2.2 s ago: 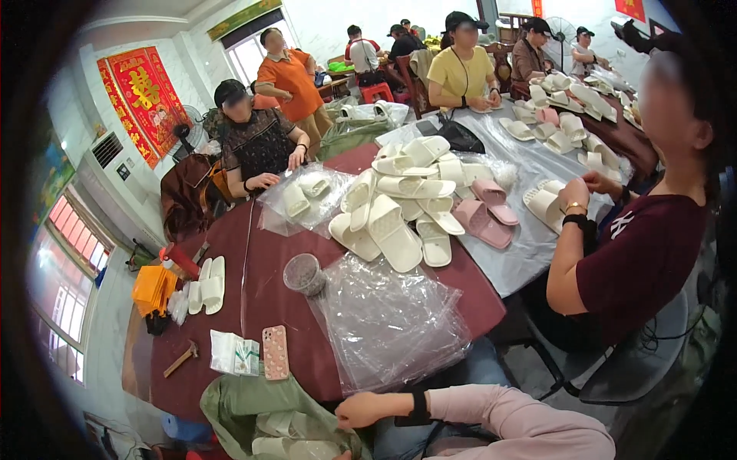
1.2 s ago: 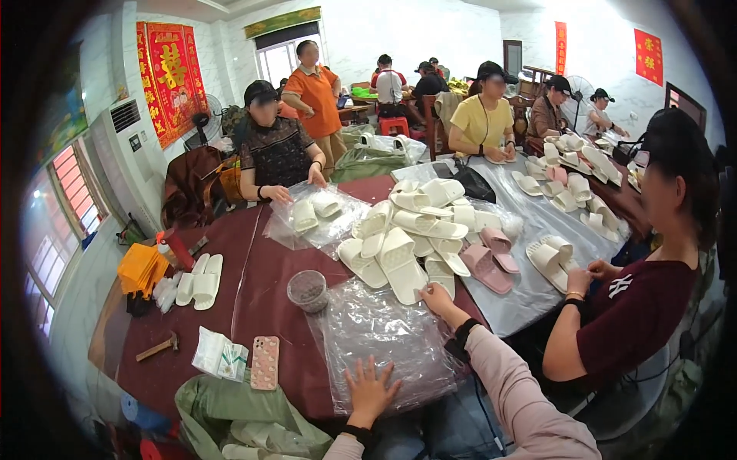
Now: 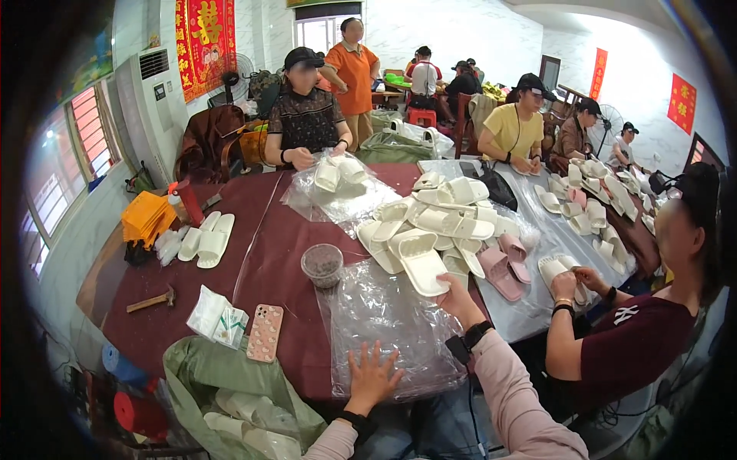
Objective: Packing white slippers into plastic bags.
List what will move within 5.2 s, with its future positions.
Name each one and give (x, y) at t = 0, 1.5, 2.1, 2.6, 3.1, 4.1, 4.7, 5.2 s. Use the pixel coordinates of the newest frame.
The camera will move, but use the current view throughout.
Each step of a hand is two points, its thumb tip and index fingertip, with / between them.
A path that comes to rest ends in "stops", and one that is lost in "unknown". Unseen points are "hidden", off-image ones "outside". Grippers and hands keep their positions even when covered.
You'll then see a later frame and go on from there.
pair of white slippers: (420, 261) (373, 358) (383, 358) (383, 357) (382, 359) (380, 357) (378, 357) (396, 363)
left hand: (402, 372)/(396, 352) (390, 383)/(382, 363) (394, 377)/(386, 356) (391, 376)/(384, 356) (389, 376)/(382, 357) (385, 373)/(379, 354) (385, 368)/(379, 348) (385, 364)/(381, 344)
right hand: (439, 275)/(431, 270) (406, 372)/(397, 360) (413, 371)/(409, 360) (396, 371)/(389, 355) (393, 372)/(387, 358) (369, 377)/(362, 363) (365, 371)/(359, 358) (402, 379)/(397, 368)

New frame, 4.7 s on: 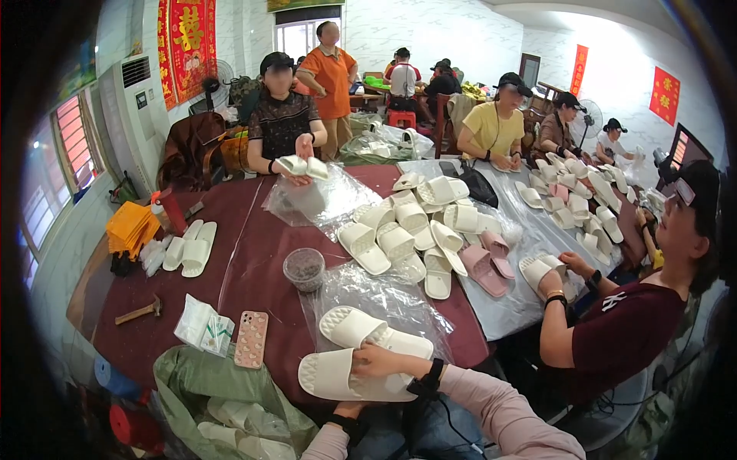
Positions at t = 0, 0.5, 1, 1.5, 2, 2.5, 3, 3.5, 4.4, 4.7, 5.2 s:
pair of white slippers: (365, 358) (382, 363) (423, 393) (429, 404) (428, 419) (428, 422) (440, 383) (422, 369) (398, 352) (401, 349) (422, 346)
clear plastic bag: (371, 305) (371, 305) (371, 305) (371, 305) (371, 305) (371, 305) (376, 323) (377, 321) (386, 327) (388, 328) (397, 318)
left hand: (373, 369)/(366, 349) (373, 365)/(368, 345) (370, 370)/(367, 353) (379, 379)/(376, 361) (381, 389)/(380, 365) (371, 365)/(373, 355) (381, 366)/(384, 348) (383, 368)/(388, 349) (387, 372)/(396, 354) (402, 386)/(415, 368) (420, 389)/(436, 375)
right hand: (354, 373)/(347, 360) (390, 379)/(384, 369) (432, 413)/(418, 395) (437, 423)/(421, 406) (440, 434)/(424, 423) (445, 438)/(426, 428) (425, 405)/(428, 391) (411, 390)/(419, 377) (391, 375)/(394, 365) (400, 386)/(405, 375) (422, 384)/(424, 369)

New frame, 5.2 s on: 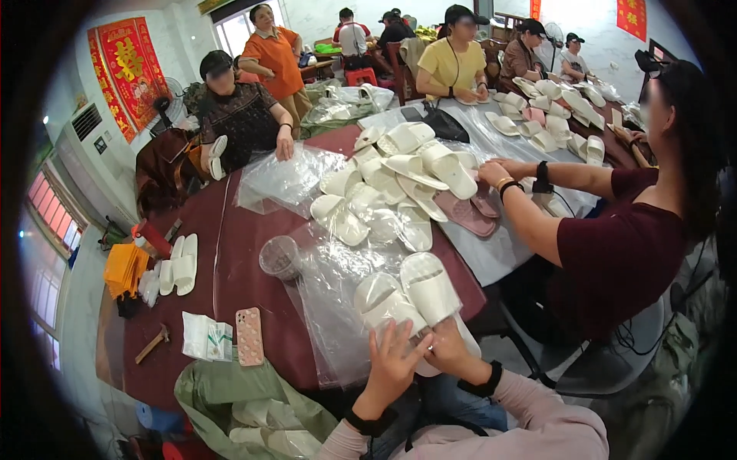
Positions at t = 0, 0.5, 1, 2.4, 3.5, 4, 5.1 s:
pair of white slippers: (412, 308) (396, 309) (391, 320) (390, 352) (413, 317) (400, 335) (408, 330)
clear plastic bag: (371, 287) (366, 276) (360, 291) (352, 283) (379, 274) (354, 287) (357, 287)
left hand: (416, 355)/(430, 338) (373, 341)/(329, 324) (355, 332)/(344, 318) (335, 331)/(311, 320) (367, 327)/(351, 304) (339, 324)/(332, 309) (354, 337)/(334, 311)
right hand: (421, 347)/(419, 332) (407, 343)/(407, 326) (399, 341)/(405, 335) (407, 366)/(399, 348) (425, 351)/(430, 327) (421, 359)/(417, 335) (422, 356)/(414, 339)

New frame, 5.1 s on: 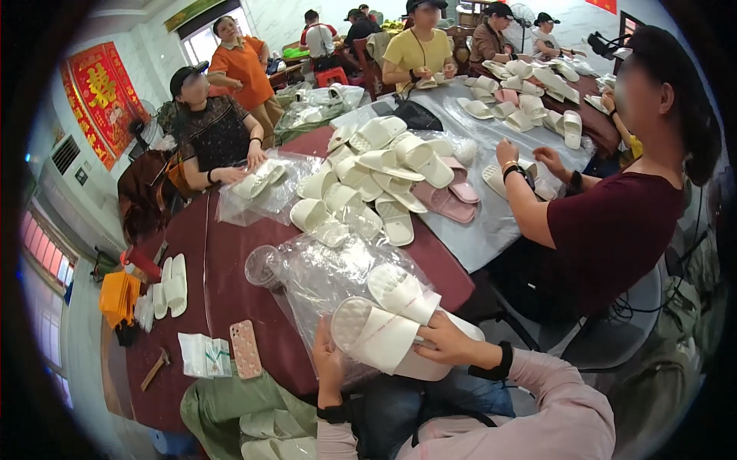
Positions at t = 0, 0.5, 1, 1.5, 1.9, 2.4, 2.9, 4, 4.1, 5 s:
pair of white slippers: (397, 324) (386, 322) (394, 307) (377, 311) (372, 310) (366, 323) (365, 324) (374, 319) (374, 321) (381, 322)
clear plastic bag: (343, 287) (346, 282) (351, 286) (343, 288) (340, 287) (334, 288) (327, 286) (331, 283) (331, 285) (348, 288)
left hand: (346, 338)/(323, 314) (353, 337)/(329, 313) (370, 350)/(353, 316) (356, 336)/(344, 318) (354, 350)/(356, 331) (342, 356)/(355, 338) (339, 351)/(351, 337) (359, 345)/(366, 335) (358, 346)/(365, 336) (365, 340)/(365, 332)
right hand: (416, 349)/(405, 333) (399, 338)/(400, 320) (399, 335)/(404, 319) (386, 346)/(386, 321) (372, 336)/(379, 310) (362, 344)/(361, 315) (405, 305)/(408, 282) (397, 300)/(397, 289) (396, 300)/(397, 291) (428, 308)/(426, 302)

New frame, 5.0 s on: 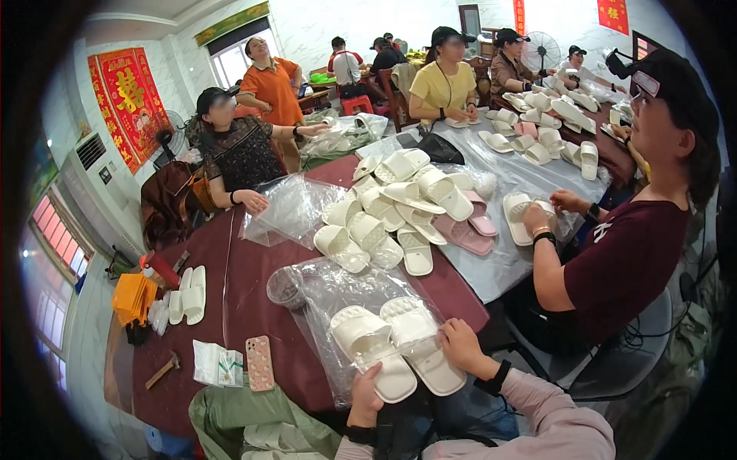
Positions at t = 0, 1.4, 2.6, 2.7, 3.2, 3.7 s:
pair of white slippers: (396, 347) (392, 356) (395, 355) (393, 355) (369, 360) (327, 365)
clear plastic bag: (366, 313) (357, 316) (359, 320) (359, 320) (365, 339) (330, 362)
left hand: (379, 364)/(379, 356) (350, 364)/(360, 355) (337, 359)/(335, 362) (326, 356)/(330, 360) (291, 362)/(308, 361) (240, 374)/(256, 375)
right hand: (443, 336)/(442, 330) (430, 324)/(430, 322) (429, 320)/(435, 318) (430, 315)/(437, 315) (424, 308)/(428, 306) (411, 298)/(418, 298)

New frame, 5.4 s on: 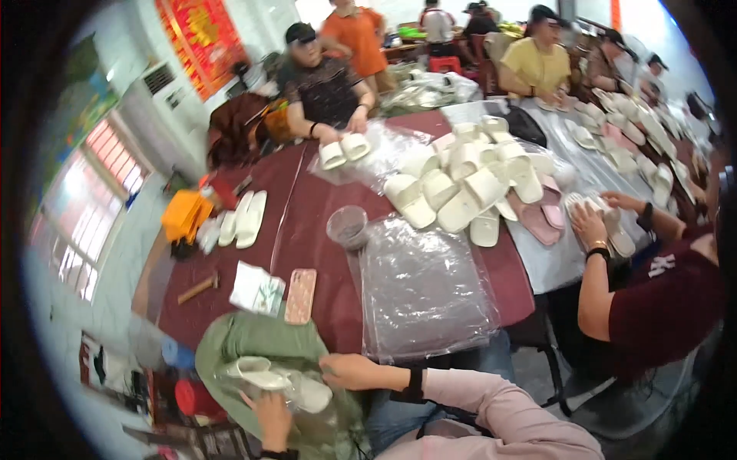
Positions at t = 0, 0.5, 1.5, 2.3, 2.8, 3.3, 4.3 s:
pair of white slippers: (280, 383) (268, 372) stops
pair of white slippers: (470, 199) (470, 199) (470, 199) (473, 197) (495, 190) (472, 212) (448, 283)
left hand: (273, 395)/(267, 385) (281, 381)/(277, 382) (421, 329)/(421, 312) unknown
right hand: (325, 379)/(323, 368) (357, 369)/(351, 356) (444, 274)/(447, 253) (461, 217)/(467, 207) (482, 203)/(496, 187) (475, 233)/(490, 202) (460, 286)/(459, 270)

